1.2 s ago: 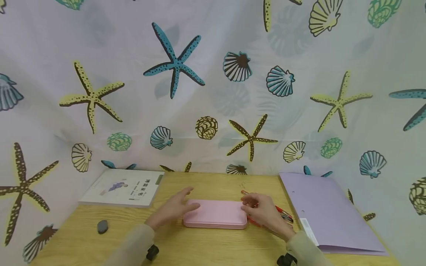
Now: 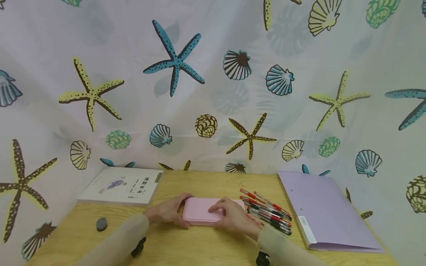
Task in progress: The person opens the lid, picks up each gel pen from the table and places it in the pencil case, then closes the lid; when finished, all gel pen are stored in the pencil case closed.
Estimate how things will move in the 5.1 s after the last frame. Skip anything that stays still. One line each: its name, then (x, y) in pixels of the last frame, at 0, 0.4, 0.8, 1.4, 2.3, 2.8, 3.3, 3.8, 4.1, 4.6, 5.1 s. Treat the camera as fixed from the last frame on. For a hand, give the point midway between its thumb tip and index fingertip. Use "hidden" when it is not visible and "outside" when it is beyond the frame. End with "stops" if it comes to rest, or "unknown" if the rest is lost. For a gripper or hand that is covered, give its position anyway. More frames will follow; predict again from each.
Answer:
pink pencil case: (213, 211) (213, 211) (214, 211) (215, 210) (215, 210) (214, 210) (214, 209) (214, 207) (214, 206) (213, 204) (213, 201)
right hand: (201, 209) (199, 209) (199, 208) (195, 209) (191, 210) (190, 204) (198, 193) (207, 181) (210, 180) (219, 176) (223, 173)

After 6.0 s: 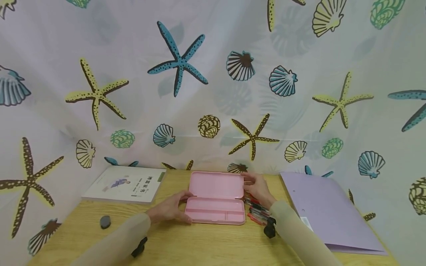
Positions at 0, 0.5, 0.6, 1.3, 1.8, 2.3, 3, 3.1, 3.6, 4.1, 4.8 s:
red gel pen: (262, 223) (262, 223) (262, 223) (262, 223) (262, 223) (266, 226) (267, 227) (267, 227) (264, 220) (250, 210) (232, 205)
right hand: (227, 175) (231, 176) (233, 176) (239, 201) (240, 206) (238, 208) (238, 212) (238, 211) (239, 207) (225, 200) (207, 195)

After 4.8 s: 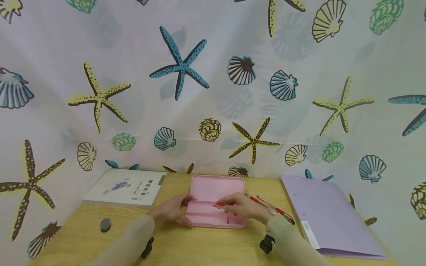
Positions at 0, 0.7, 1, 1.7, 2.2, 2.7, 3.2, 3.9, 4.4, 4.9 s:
red gel pen: (233, 208) (220, 204) (215, 207) (212, 212) stops
right hand: (208, 198) (200, 195) (194, 199) (190, 202) (189, 203) (193, 200) (207, 197) (231, 202) (249, 208) (256, 215)

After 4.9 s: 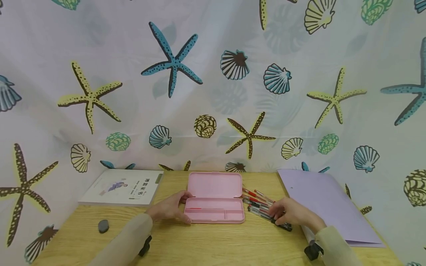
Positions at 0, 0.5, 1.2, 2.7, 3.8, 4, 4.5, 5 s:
black gel pen: (270, 218) (268, 221) (268, 222) (254, 202) (225, 202) (221, 202) (219, 207) (219, 207)
right hand: (254, 209) (253, 210) (251, 213) (239, 194) (215, 194) (211, 195) stops

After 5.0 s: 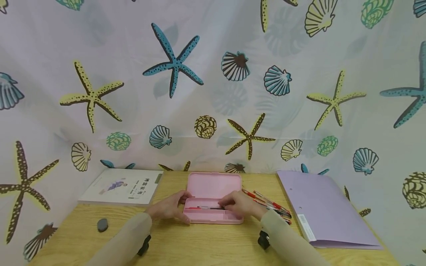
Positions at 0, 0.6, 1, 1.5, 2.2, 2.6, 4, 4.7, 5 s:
right hand: (210, 198) (215, 199) (215, 199) (215, 199) (220, 192) (234, 195) (252, 212) (253, 212) (253, 206)

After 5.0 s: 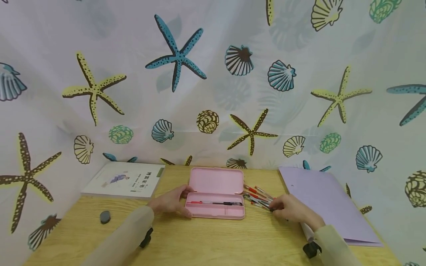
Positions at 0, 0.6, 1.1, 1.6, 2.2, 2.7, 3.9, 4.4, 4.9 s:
black gel pen: (268, 208) (260, 202) (242, 195) (229, 193) (220, 198) (220, 200) stops
right hand: (254, 202) (243, 193) (232, 191) (221, 188) (214, 192) (214, 192) (218, 192) (220, 189) (237, 188)

